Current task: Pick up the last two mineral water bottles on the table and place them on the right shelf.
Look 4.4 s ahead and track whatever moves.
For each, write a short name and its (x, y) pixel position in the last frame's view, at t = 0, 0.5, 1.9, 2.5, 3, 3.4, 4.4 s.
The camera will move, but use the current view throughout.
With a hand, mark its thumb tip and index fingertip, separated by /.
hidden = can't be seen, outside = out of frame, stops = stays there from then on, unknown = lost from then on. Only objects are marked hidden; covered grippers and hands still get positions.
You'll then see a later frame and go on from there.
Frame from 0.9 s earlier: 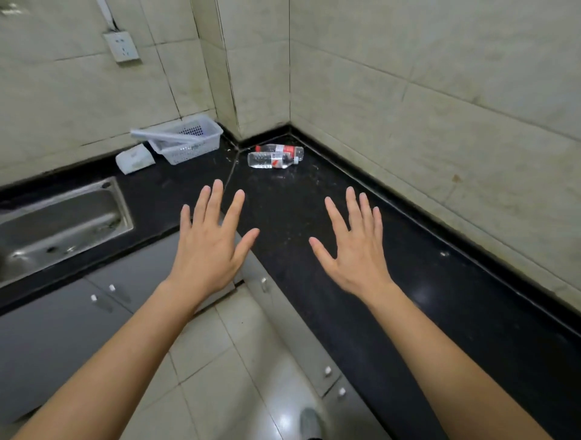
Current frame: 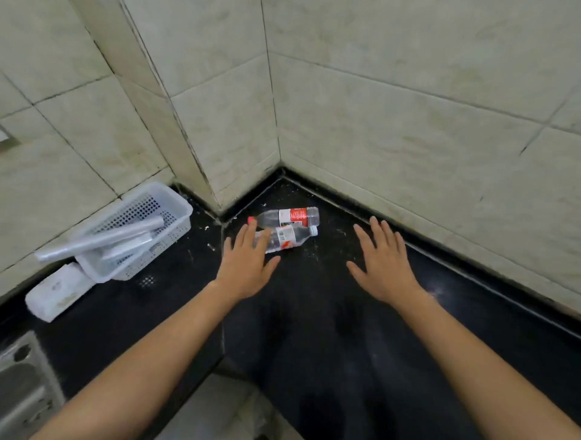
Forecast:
water bottle with white cap: (282, 239) (282, 239) (293, 267) (321, 289) (312, 296) (416, 363) hidden
water bottle with red cap: (287, 217) (287, 217) (367, 297) (379, 322) (382, 348) outside hidden
left hand: (277, 257)/(266, 228) (274, 243)/(270, 224) (311, 277)/(300, 264) (325, 305)/(323, 278) (320, 308)/(318, 283) (452, 359)/(454, 336) unknown
right hand: (349, 261)/(361, 224) (297, 227)/(308, 205) (349, 299)/(373, 291) (367, 335)/(394, 307) (373, 337)/(402, 352) outside unknown

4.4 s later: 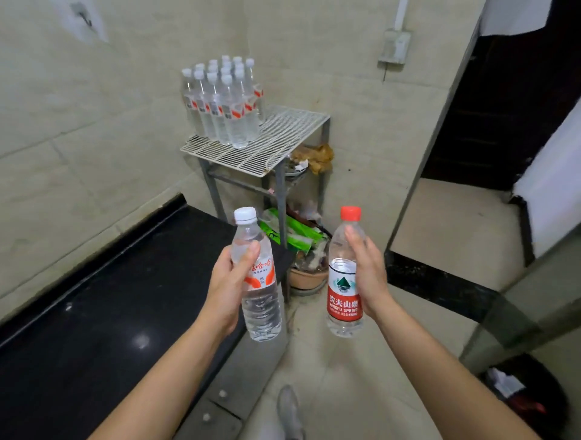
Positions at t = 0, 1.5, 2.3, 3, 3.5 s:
water bottle with white cap: (256, 279) (290, 96) (283, 83) (269, 88) (269, 89)
water bottle with red cap: (346, 276) (306, 85) (289, 84) (278, 84) (278, 85)
left hand: (256, 248)/(257, 250) (295, 84)/(274, 90) (280, 67)/(271, 60) (263, 73)/(252, 66) (263, 74)/(253, 67)
right hand: (344, 231)/(338, 241) (296, 68)/(292, 73) (279, 64)/(273, 57) (266, 69)/(259, 62) (267, 70)/(261, 62)

